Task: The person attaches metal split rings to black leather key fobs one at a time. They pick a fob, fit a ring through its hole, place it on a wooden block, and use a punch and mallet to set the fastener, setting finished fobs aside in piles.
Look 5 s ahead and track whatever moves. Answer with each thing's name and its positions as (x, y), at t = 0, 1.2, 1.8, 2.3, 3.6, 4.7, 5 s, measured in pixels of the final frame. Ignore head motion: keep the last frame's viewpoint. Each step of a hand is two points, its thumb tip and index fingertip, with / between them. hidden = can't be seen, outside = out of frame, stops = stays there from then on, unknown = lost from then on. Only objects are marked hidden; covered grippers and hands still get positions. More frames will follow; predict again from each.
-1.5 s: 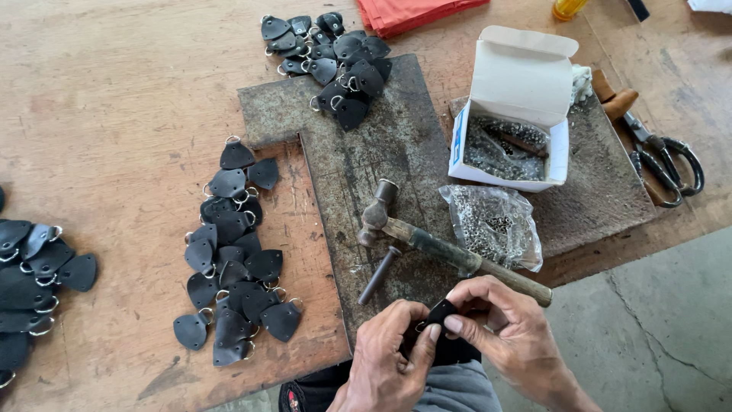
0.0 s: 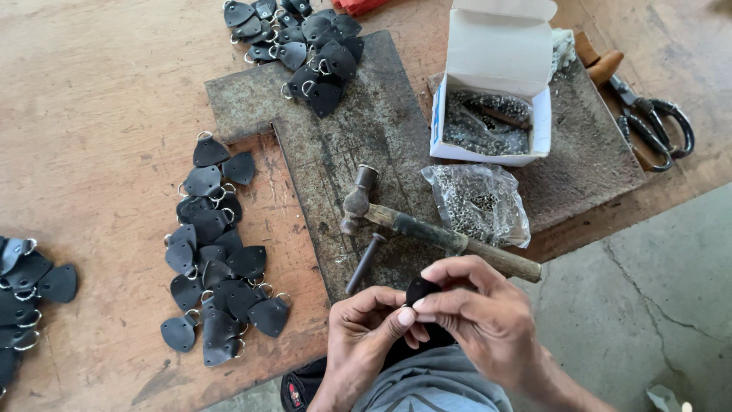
ball-peen hammer with wooden handle: (426, 232) (426, 232) (426, 232) (426, 232) (438, 234) (455, 240) (432, 226)
steel rivet punch: (365, 263) (365, 263) (358, 262) (360, 277) (386, 317) (358, 284) (356, 285)
black leather key fob with ring: (421, 294) (423, 316) (394, 298) (386, 302) (388, 318) stops
left hand: (410, 311)/(417, 304) (423, 327)/(413, 318) (352, 282)/(345, 278) (380, 287)/(374, 275) (387, 320)/(390, 299) (371, 293)/(366, 284) (374, 294)/(367, 281)
right hand: (424, 312)/(422, 303) (444, 323)/(441, 298) (408, 293)/(390, 278) (397, 324)/(392, 312) (392, 219)/(406, 207) (418, 235)/(416, 198) (394, 298)/(386, 251)

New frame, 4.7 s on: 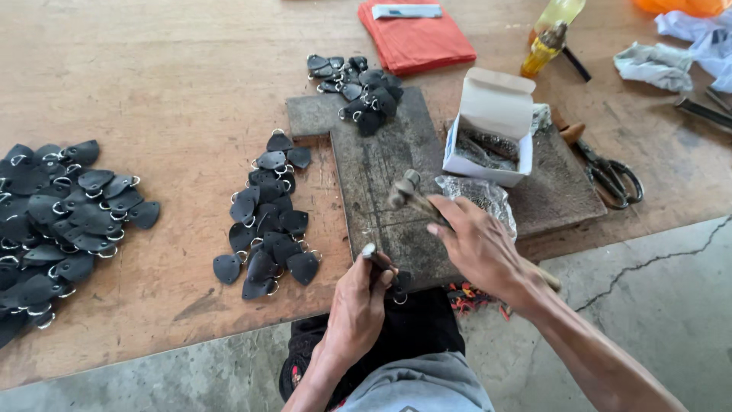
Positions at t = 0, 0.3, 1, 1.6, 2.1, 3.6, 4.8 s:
ball-peen hammer with wooden handle: (460, 229) (444, 218) stops
steel rivet punch: (379, 260) (377, 258) (379, 243) stops
black leather key fob with ring: (399, 285) (399, 285) (423, 261) (421, 236) (481, 177) hidden hidden
black leather key fob with ring: hidden hidden (301, 277) (348, 248) (396, 238) (448, 250) (451, 253)
left hand: (387, 272)/(384, 265) (390, 270)/(385, 261) (377, 267)/(366, 252) (345, 262)/(350, 237) (389, 253)/(389, 238) (418, 258)/(431, 244) (426, 259)/(439, 246)
right hand: (431, 227)/(432, 200) (405, 279)/(404, 238) (434, 275)/(439, 269) (426, 247)/(430, 238) (482, 196)/(478, 184) (466, 235)/(461, 228) (451, 255)/(452, 230)

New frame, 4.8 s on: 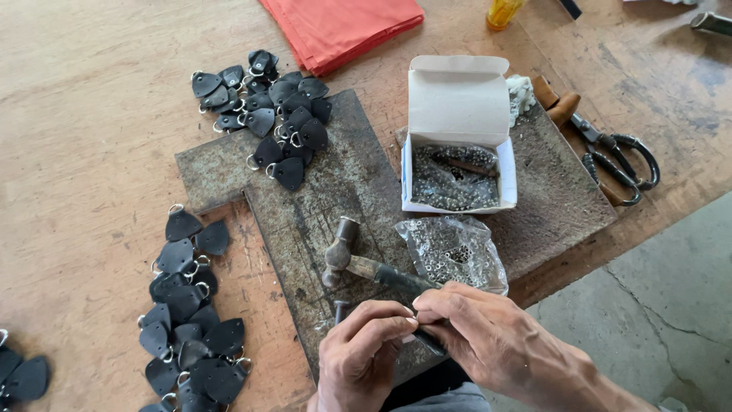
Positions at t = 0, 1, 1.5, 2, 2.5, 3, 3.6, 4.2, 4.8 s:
steel rivet punch: (340, 317) hidden hidden hidden hidden hidden hidden (318, 301) (309, 334)
black leather key fob with ring: (426, 338) (408, 272) (408, 262) (400, 285) (391, 282) (390, 286) (377, 320) (360, 352) (361, 350)
left hand: (399, 331)/(410, 322) (403, 289)/(401, 274) (402, 280)/(404, 268) (392, 299)/(402, 289) (385, 299)/(397, 291) (381, 307)/(388, 295) (373, 329)/(367, 321) (329, 312)/(317, 333) (312, 351)/(321, 343)
right hand: (428, 334)/(422, 306) (461, 184)/(457, 181) (464, 201)/(462, 203) (406, 293)/(409, 283) (402, 297)/(396, 287) (419, 306)/(390, 302) (395, 330)/(391, 310) (391, 333)/(367, 315) (378, 393)/(371, 366)

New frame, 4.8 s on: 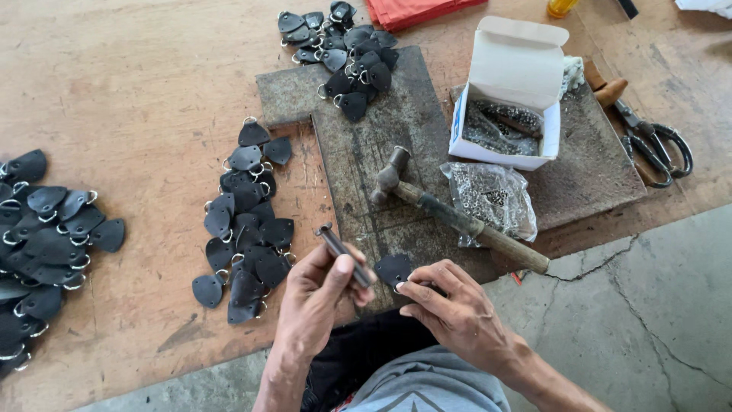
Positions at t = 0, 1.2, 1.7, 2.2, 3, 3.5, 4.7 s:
ball-peen hammer with wooden handle: (448, 214) (448, 214) (448, 214) (460, 214) outside (480, 233) (457, 229)
steel rivet punch: (347, 256) (378, 275) (388, 283) (397, 291) (402, 283) (388, 274) (381, 228)
black leather key fob with ring: (395, 271) (397, 297) (399, 298) (396, 304) (396, 304) (396, 304) (424, 257)
left hand: (351, 265)/(358, 262) (387, 287)/(387, 276) (393, 293)/(392, 282) (395, 299)/(398, 282) (401, 291)/(400, 276) (391, 287)/(388, 282) (394, 258)/(396, 225)
right hand: (403, 313)/(401, 287) (403, 319)/(400, 311) (411, 316)/(410, 307) (421, 196)/(435, 187) outside/(689, 386) (445, 227)/(447, 192) (440, 272)/(433, 262)

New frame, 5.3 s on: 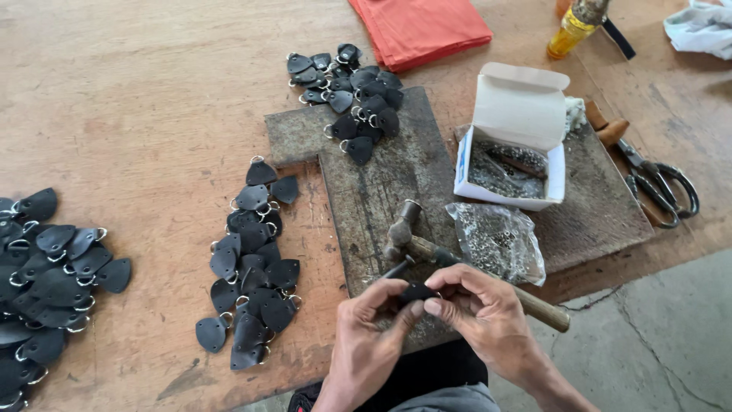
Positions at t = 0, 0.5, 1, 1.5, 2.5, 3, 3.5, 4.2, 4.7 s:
black leather key fob with ring: (419, 294) (406, 258) (366, 135) stops
black leather key fob with ring: (261, 173) (261, 173) (304, 196) (308, 207) (417, 293) (436, 301) (449, 318) (464, 268) (460, 252)
black leather key fob with ring: (284, 190) (284, 190) (314, 241) (318, 249) stops
left hand: (423, 305)/(415, 290) (294, 198)/(283, 168) (314, 231)/(298, 193) (308, 218)/(294, 208) (401, 309)/(403, 294) (409, 311)/(417, 300) (415, 324)/(425, 312) (447, 288)/(438, 279) (446, 269)/(436, 265)
right hand: (425, 307)/(422, 284) (426, 266)/(415, 250) (412, 196)/(400, 171) (508, 245)/(502, 233) (498, 248)/(493, 243) (495, 253)/(495, 249) (446, 311)/(448, 301) (508, 217)/(501, 212) (509, 187)/(500, 184)

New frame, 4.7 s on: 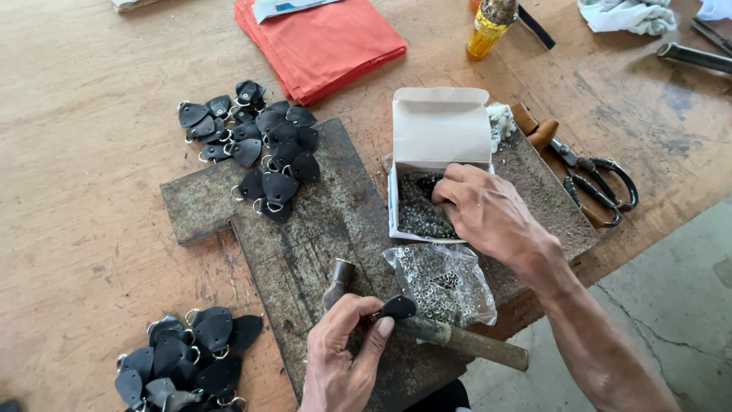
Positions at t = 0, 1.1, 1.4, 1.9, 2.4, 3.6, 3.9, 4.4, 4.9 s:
steel rivet punch: (334, 342) (334, 342) (334, 342) (334, 342) (334, 342) (329, 362) (330, 369) (339, 382) (346, 381)
black leather key fob with ring: (397, 308) (372, 310) (368, 320) (371, 321) (387, 346) (369, 374) (369, 375) (372, 387) (372, 385)
left hand: (392, 318)/(382, 313) (368, 334)/(368, 317) (370, 340)/(369, 333) (376, 349)/(375, 340) (375, 370)/(372, 353) (351, 387)/(344, 359) (351, 383)/(343, 371) (358, 394)/(351, 387) (365, 394)/(354, 389)
right hand: (449, 204)/(440, 201) (412, 330)/(407, 328) (388, 347)/(375, 343) (384, 346)/(377, 340) (389, 359)/(395, 331) (382, 409)/(375, 393) (383, 405)/(377, 397) (386, 411)/(376, 409) (391, 411)/(382, 410)

